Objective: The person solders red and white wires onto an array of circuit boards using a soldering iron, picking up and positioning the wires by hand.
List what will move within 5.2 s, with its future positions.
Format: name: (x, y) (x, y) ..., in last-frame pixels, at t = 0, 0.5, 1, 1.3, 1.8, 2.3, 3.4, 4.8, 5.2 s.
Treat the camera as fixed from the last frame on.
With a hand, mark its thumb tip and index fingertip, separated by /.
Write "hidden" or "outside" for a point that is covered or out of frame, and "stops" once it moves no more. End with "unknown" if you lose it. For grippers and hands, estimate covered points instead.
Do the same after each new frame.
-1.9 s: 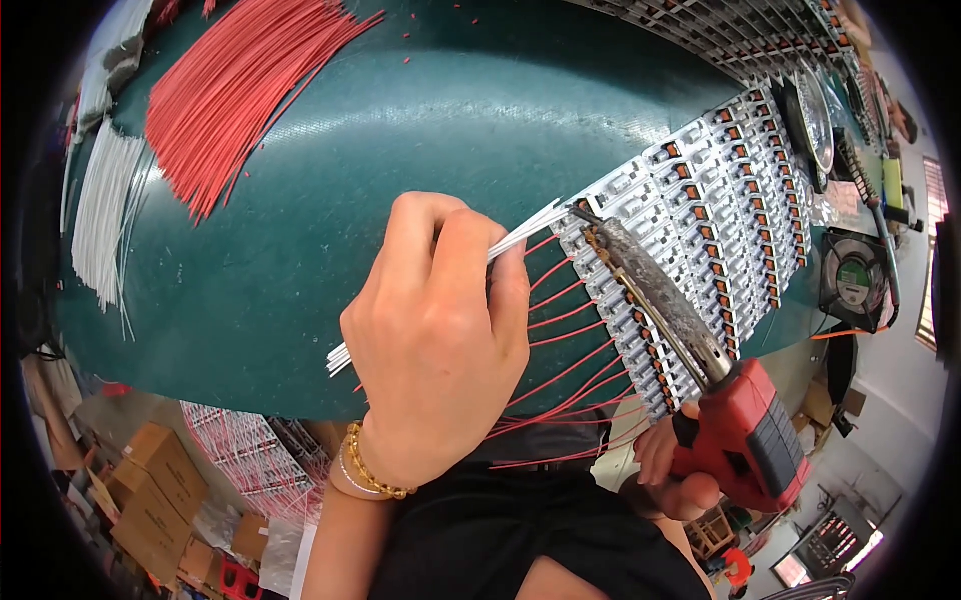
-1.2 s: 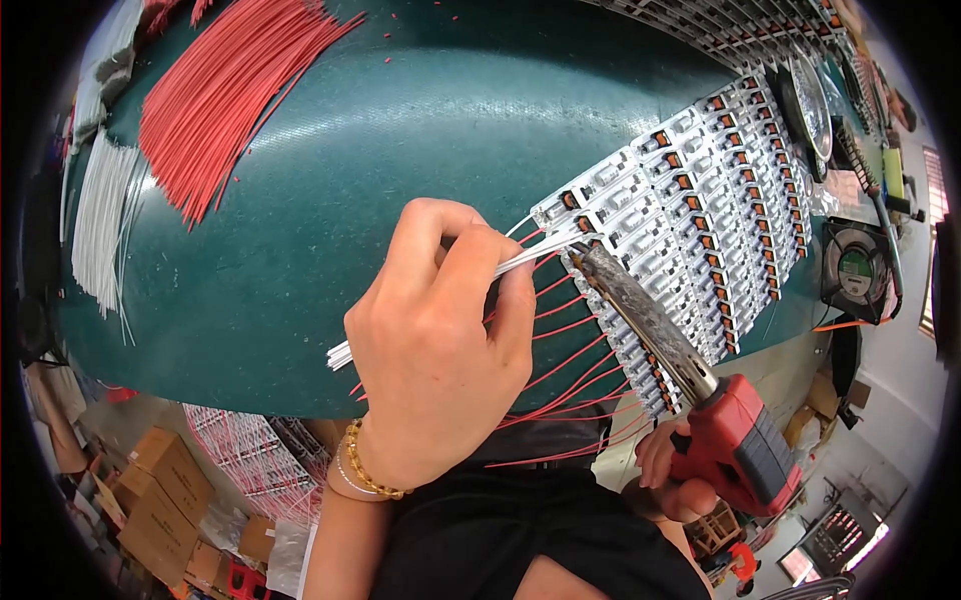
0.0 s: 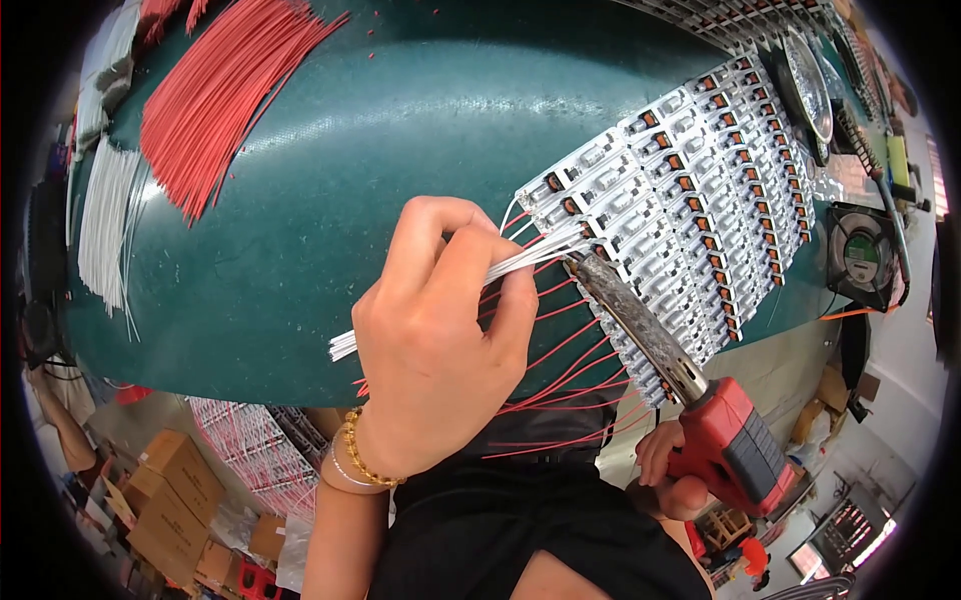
red soldering gun: (709, 411) (720, 407) (732, 421) (710, 423) (719, 425) (715, 432) (729, 446) (701, 445) (707, 446)
bunch of white wires: (510, 264) (509, 261) (515, 285) (509, 283) (507, 286) (521, 307) (536, 332) (547, 347) (540, 347)
left hand: (508, 262)/(499, 257) (504, 262)/(496, 261) (516, 288)/(501, 281) (511, 282)/(496, 284) (513, 278)/(498, 280) (522, 309)/(513, 307) (539, 331)/(538, 327) (540, 342)/(544, 342) (537, 340)/(543, 340)
right hand: (702, 482)/(660, 452) (702, 513)/(674, 390) (715, 524)/(684, 407) (703, 531)/(673, 446) (700, 524)/(680, 414) (699, 525)/(678, 421) (708, 539)/(683, 434) (679, 501)/(654, 494) (694, 527)/(666, 467)

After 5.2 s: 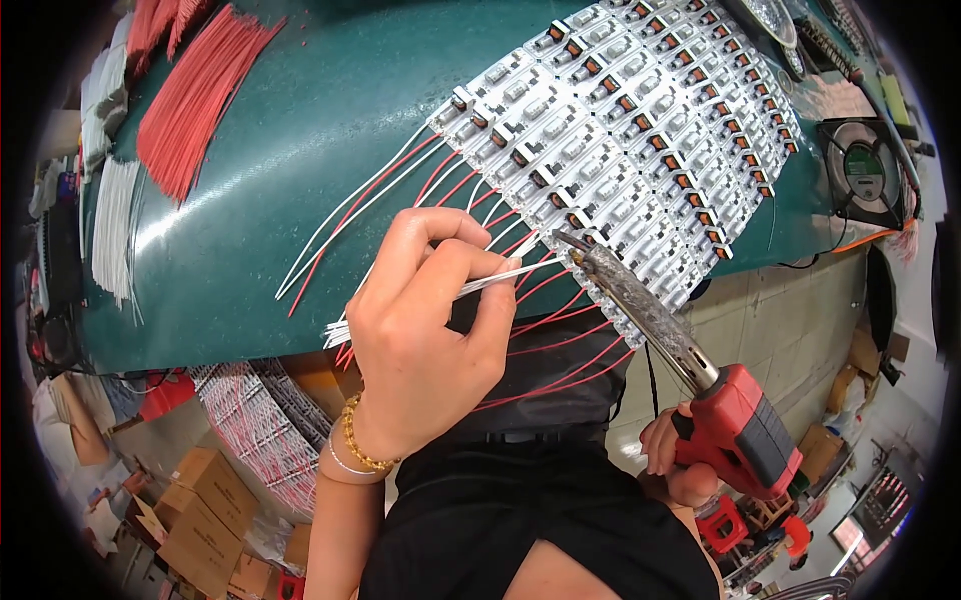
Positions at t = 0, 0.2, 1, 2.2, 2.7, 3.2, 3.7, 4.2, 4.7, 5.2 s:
red soldering gun: (715, 396) (733, 402) (715, 411) (718, 417) (716, 426) (726, 428) (722, 426) (735, 420) (723, 439) (719, 443)
bunch of white wires: (490, 279) (504, 286) (509, 298) (527, 307) (539, 304) (547, 307) (545, 305) (530, 300) (567, 343) (572, 333)
left hand: (489, 273)/(489, 269) (502, 277)/(498, 281) (517, 279)/(508, 288) (529, 293)/(530, 293) (549, 306)/(541, 303) (551, 302)/(544, 301) (551, 303)/(543, 304) (514, 287)/(505, 290) (562, 333)/(567, 345) (558, 324)/(566, 332)
right hand: (706, 495)/(672, 425) (719, 503)/(682, 389) (706, 505)/(674, 461) (707, 509)/(685, 401) (710, 514)/(679, 448) (713, 510)/(694, 417) (710, 509)/(686, 410) (719, 507)/(694, 401) (716, 524)/(699, 418) (693, 526)/(685, 470)

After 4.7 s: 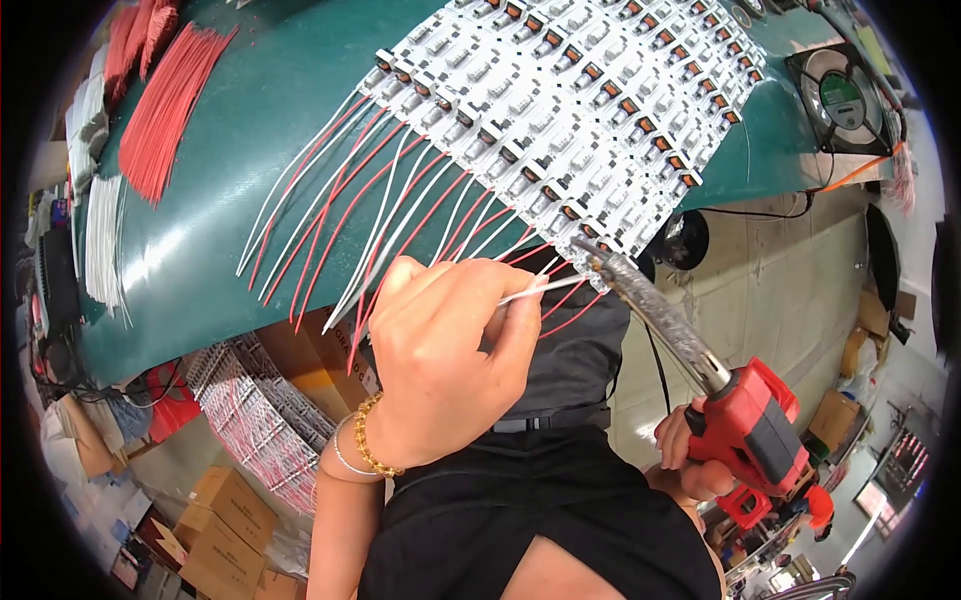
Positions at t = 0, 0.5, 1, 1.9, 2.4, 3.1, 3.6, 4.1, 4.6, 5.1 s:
red soldering gun: (725, 396) (723, 403) (719, 399) (717, 405) (719, 405) (752, 393) (751, 345) (749, 336) (755, 360) (721, 417)
single white wire: hidden hidden hidden hidden hidden hidden hidden hidden (387, 310) (541, 324)
left hand: (521, 283)/(524, 293) (520, 277)/(527, 283) (524, 279)/(523, 287) (547, 289)/(542, 286) (544, 284)/(539, 285) (538, 289)/(534, 290) (113, 228)/(109, 227) (106, 235)/(106, 228) (424, 279)/(419, 272) (545, 316)/(543, 315)
right hand: (727, 495)/(697, 377) (701, 499)/(688, 438) (712, 483)/(684, 445) (711, 499)/(692, 437) (706, 498)/(702, 421) (734, 490)/(705, 372) (745, 436)/(708, 334) (744, 424)/(715, 330) (742, 443)/(720, 347) (717, 490)/(690, 444)

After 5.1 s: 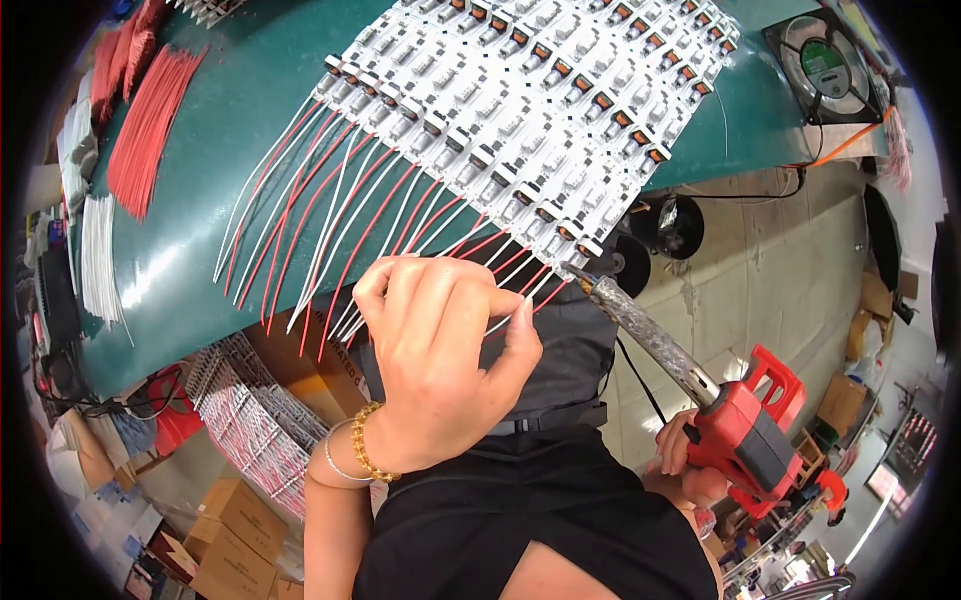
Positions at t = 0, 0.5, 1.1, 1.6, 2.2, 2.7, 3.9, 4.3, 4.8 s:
red soldering gun: (716, 409) (729, 412) (773, 338) (752, 173) (657, 80) (673, 81) (755, 107) (767, 129) (748, 123)
single white wire: (508, 319) (508, 320) (515, 312) (291, 78) (350, 74) (348, 72) (312, 92) stops
bunch of white wires: hidden hidden hidden hidden hidden hidden (104, 170) (76, 168) (352, 54)
left hand: (512, 311)/(505, 309) (506, 308)/(500, 309) (492, 321)/(488, 309) (316, 55)/(306, 59) (367, 51)/(350, 57) (358, 52)/(340, 56) (86, 179)/(87, 179) (156, 164)/(153, 161) (383, 32)/(359, 46)
right hand: (714, 488)/(684, 439) (714, 511)/(692, 448) (761, 475)/(714, 335) (770, 342)/(715, 188) (706, 170)/(651, 150) (735, 179)/(660, 133) (802, 218)/(712, 132) (811, 245)/(719, 157) (786, 241)/(682, 164)

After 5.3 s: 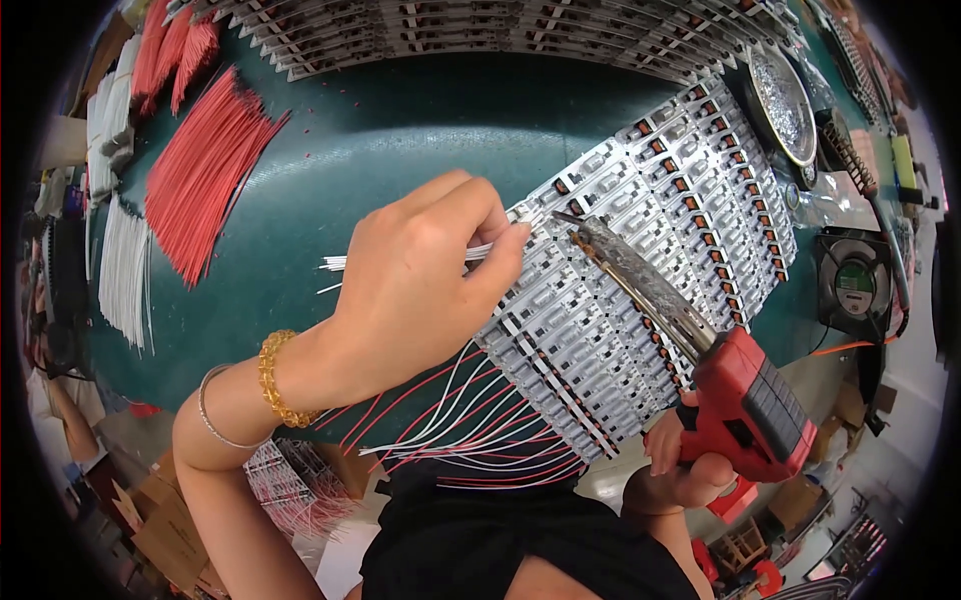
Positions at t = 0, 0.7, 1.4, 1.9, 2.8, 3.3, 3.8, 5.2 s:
red soldering gun: (724, 366) (719, 379) (713, 393) (715, 401) (711, 417) (705, 412) (749, 425) (697, 427)
bunch of white wires: (478, 252) (475, 254) (523, 254) (529, 251) (519, 294) (515, 295) (514, 289) (537, 303)
left hand: (512, 231)/(480, 240) (504, 229)/(475, 240) (519, 259)/(501, 279) (516, 254)/(502, 278) (527, 279)/(519, 287) (527, 279)/(519, 286) (534, 272)/(522, 276) (540, 294)/(538, 291)
right hand: (722, 477)/(687, 382) (698, 489)/(688, 385) (705, 491)/(677, 405) (701, 500)/(683, 398) (703, 506)/(671, 466) (687, 507)/(655, 455) (720, 515)/(704, 406) (696, 506)/(650, 484)

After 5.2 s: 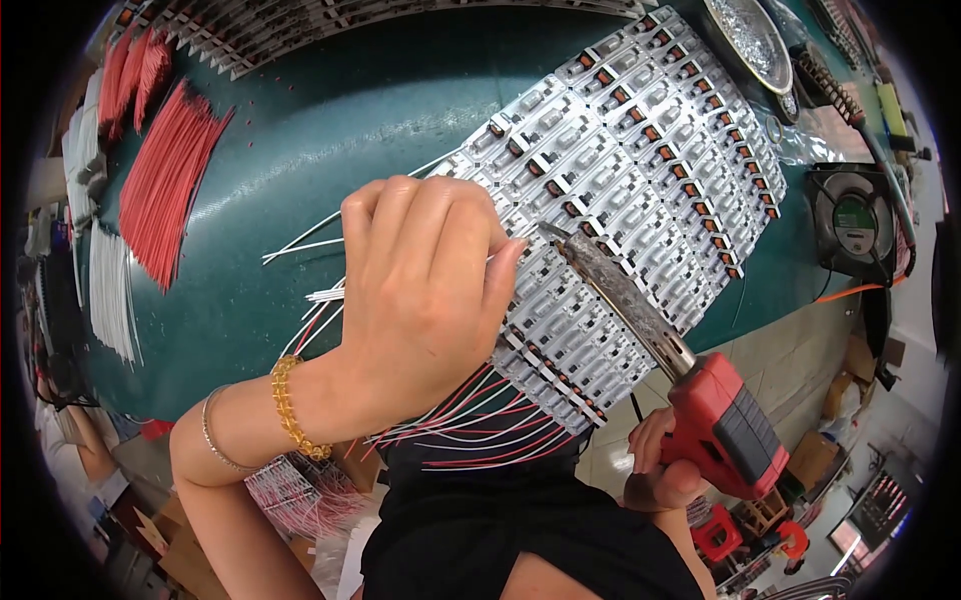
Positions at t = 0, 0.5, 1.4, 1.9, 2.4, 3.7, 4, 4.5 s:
red soldering gun: (697, 387) (724, 404) (698, 405) (709, 412) (706, 416) (723, 423) (705, 427) (708, 429)
bunch of white wires: (493, 258) (499, 271) (510, 262) (521, 259) (354, 281) (366, 278) (387, 266) (393, 265)
left hand: (497, 249)/(490, 243) (504, 255)/(500, 256) (501, 260)/(500, 256) (504, 258)/(501, 256) (529, 276)/(531, 282) (540, 285)/(550, 281) (552, 284)/(561, 277) (561, 289)/(558, 274)
right hand: (701, 477)/(652, 455) (709, 505)/(678, 389) (690, 494)/(657, 465) (692, 499)/(649, 476) (697, 507)/(654, 467) (706, 514)/(679, 405) (697, 514)/(649, 480) (690, 509)/(651, 479)

